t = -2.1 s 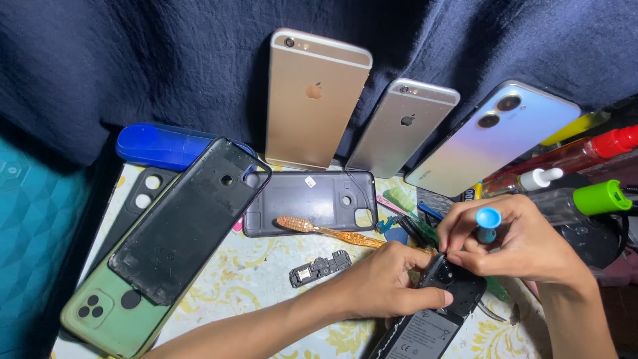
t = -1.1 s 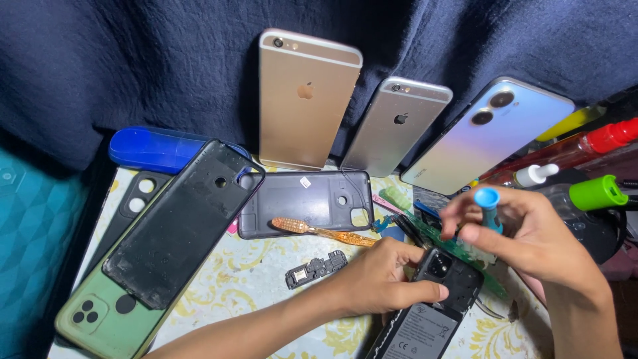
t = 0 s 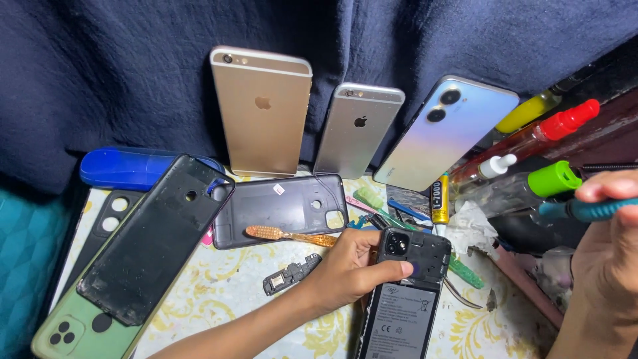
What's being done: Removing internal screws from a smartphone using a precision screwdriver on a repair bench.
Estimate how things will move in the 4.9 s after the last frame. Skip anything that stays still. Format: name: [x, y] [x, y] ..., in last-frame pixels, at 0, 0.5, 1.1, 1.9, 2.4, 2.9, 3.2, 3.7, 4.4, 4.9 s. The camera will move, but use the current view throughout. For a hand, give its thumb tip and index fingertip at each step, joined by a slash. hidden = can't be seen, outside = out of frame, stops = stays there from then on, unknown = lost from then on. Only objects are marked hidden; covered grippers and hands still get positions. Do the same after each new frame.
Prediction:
opened black smartphone with exposed battery: [405, 301] [411, 308] [409, 316] [395, 337] [392, 341] [399, 321] [398, 318] stops
blue precision screwdriver: [578, 210] [569, 230] [464, 241] [461, 264] [448, 265] [435, 262] [432, 266] [432, 261] [438, 248] [439, 247]
left hand: [411, 268]/[409, 272] [419, 286]/[421, 276] [420, 295]/[419, 287] [411, 327]/[407, 321] [407, 335]/[401, 330] [416, 304]/[411, 296] [414, 301]/[406, 295] [412, 296]/[404, 291] [410, 296]/[420, 284] [409, 298]/[416, 284]
right hand: [631, 209]/[607, 188] [629, 231]/[599, 224] [418, 250]/[425, 253] [450, 277]/[423, 284] [428, 288]/[419, 282] [410, 277]/[408, 280] [409, 280]/[409, 281] [407, 273]/[403, 273] [398, 270]/[403, 277] [400, 266]/[405, 278]

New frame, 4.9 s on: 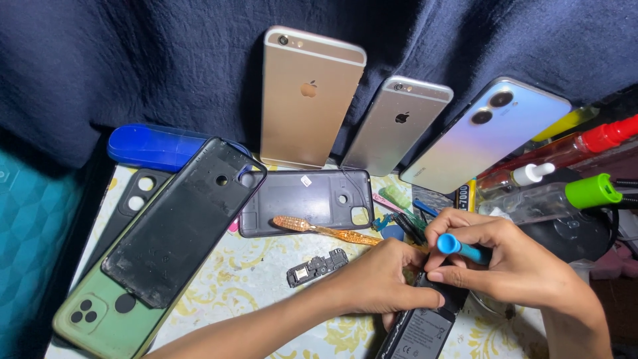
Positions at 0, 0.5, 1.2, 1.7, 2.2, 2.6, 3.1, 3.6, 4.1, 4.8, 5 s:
opened black smartphone with exposed battery: [424, 319] [423, 319] [425, 318] [425, 318] [434, 313] [439, 282] [437, 274] stops
blue precision screwdriver: [473, 252] [475, 253] [479, 254] [473, 252] [538, 228] [582, 257] [518, 295] stops
left hand: [441, 302]/[445, 288] [443, 301]/[441, 293] [443, 300]/[443, 291] [442, 301]/[441, 293] [447, 293]/[447, 288] [440, 256]/[435, 259] [435, 249]/[442, 232] [436, 249]/[443, 233] [436, 251]/[440, 244] stops
right hand: [430, 269]/[433, 281] [433, 274]/[435, 277] [430, 281]/[438, 273] [425, 274]/[435, 274] [566, 221]/[515, 186] outside/[624, 261] [577, 333]/[571, 304] [562, 339]/[575, 307] [599, 327]/[567, 303] [565, 342]/[570, 306] [602, 330]/[569, 304]

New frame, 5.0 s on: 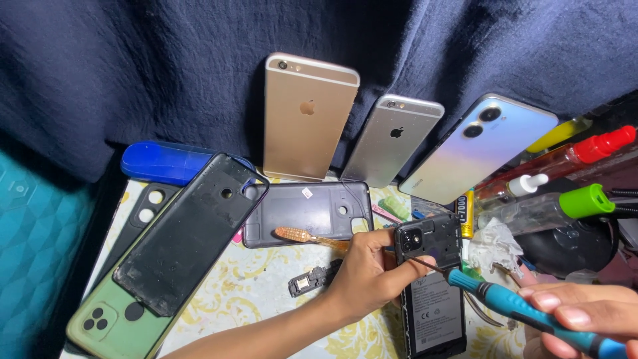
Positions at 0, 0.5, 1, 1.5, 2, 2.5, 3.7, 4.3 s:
blue precision screwdriver: [511, 304] [510, 303] [508, 302] [506, 305] [510, 308] [504, 309] [500, 308] [495, 293]
right hand: [598, 338]/[564, 311] [593, 338]/[561, 312] [602, 337]/[558, 306] [604, 349]/[552, 308] [610, 352]/[565, 317] [605, 346]/[557, 313] [602, 320]/[510, 297] [534, 307]/[508, 276]

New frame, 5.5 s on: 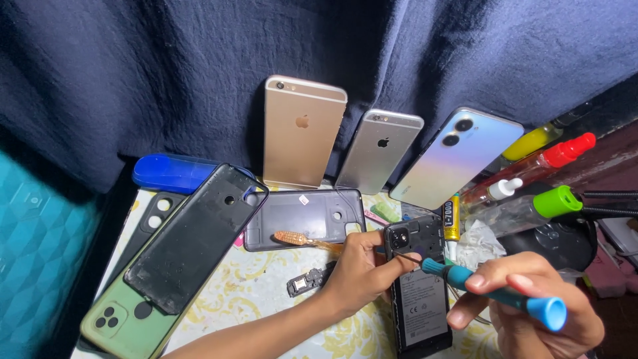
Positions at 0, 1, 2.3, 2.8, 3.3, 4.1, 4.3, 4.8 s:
opened black smartphone with exposed battery: [419, 285] [419, 282] [419, 285] [418, 286] [418, 285] [419, 283] [421, 280] [408, 247]
blue precision screwdriver: [471, 282] [471, 281] [473, 295] [472, 298] [471, 303] [482, 289] [554, 279] [454, 218]
left hand: [417, 258]/[421, 257] [414, 257]/[420, 255] [419, 257]/[421, 255] [419, 257]/[420, 258] [420, 256]/[421, 257] [417, 256]/[420, 253] [417, 252]/[422, 242] [391, 212]/[386, 202]
right hand: [508, 307]/[513, 277] [495, 290]/[489, 280] [472, 304]/[493, 294] [467, 308]/[494, 296] [459, 316]/[503, 306] [476, 297]/[483, 280] [568, 242]/[524, 288] [434, 225]/[433, 213]

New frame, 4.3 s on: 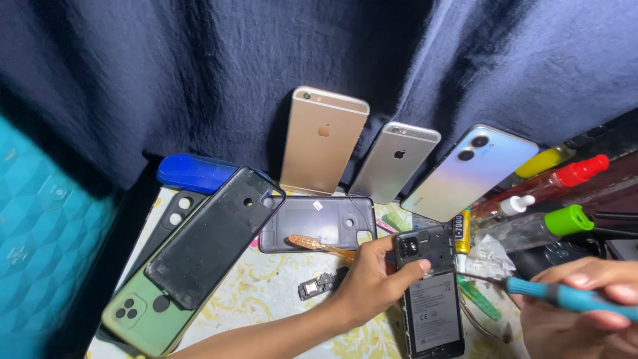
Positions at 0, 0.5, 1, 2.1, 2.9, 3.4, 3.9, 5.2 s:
opened black smartphone with exposed battery: [431, 291] [419, 258] [409, 241] [433, 253] [415, 246] [399, 206] [404, 206] [426, 224]
blue precision screwdriver: [563, 296] [464, 232] [455, 233] [471, 229] [442, 211] [452, 194] [467, 192] [483, 195]
left hand: [428, 263]/[432, 254] [404, 223]/[399, 213] [383, 202]/[389, 187] [420, 204]/[416, 207] [406, 199]/[408, 209] [358, 172]/[380, 166] [344, 158]/[388, 173] [399, 227]/[398, 195]
right hand: [578, 261]/[534, 304] [445, 238]/[444, 226] [430, 254]/[414, 246] [449, 261]/[448, 240] [441, 231]/[419, 223] [463, 217]/[455, 229] [476, 211]/[434, 201] [508, 226]/[453, 207]

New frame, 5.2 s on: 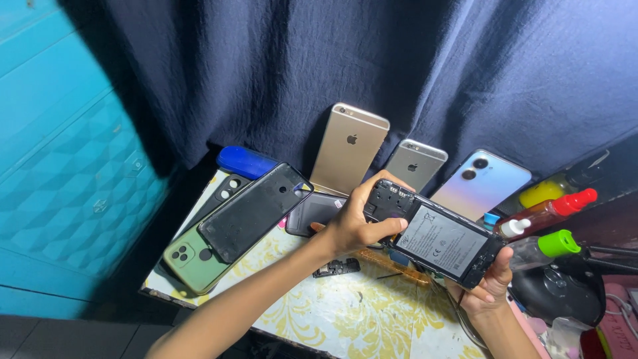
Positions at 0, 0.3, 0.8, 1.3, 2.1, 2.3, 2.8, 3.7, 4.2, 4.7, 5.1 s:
opened black smartphone with exposed battery: [432, 233] [430, 236] [429, 231] [421, 226] [406, 220] [397, 214] [346, 205] [327, 193] [330, 195] stops
blue precision screwdriver: [489, 220] [487, 224] [492, 222] [499, 225] [477, 242] [465, 255] [434, 263] [384, 244] [383, 243] [380, 252] [377, 251]
left hand: [404, 222]/[406, 197] [403, 226]/[407, 200] [402, 227]/[405, 194] [401, 223]/[399, 203] [389, 204]/[381, 187] [385, 192]/[383, 200] [351, 171]/[357, 155] [326, 161]/[335, 161] [330, 163]/[338, 163] stops
right hand: [510, 250]/[461, 228] [507, 253]/[461, 231] [508, 239]/[471, 245] [497, 233]/[481, 249] [461, 240]/[452, 236] [456, 255]/[440, 250] [445, 242]/[416, 239] [392, 236]/[379, 237] [366, 258]/[369, 240] [363, 267]/[364, 249] [360, 268]/[362, 252]

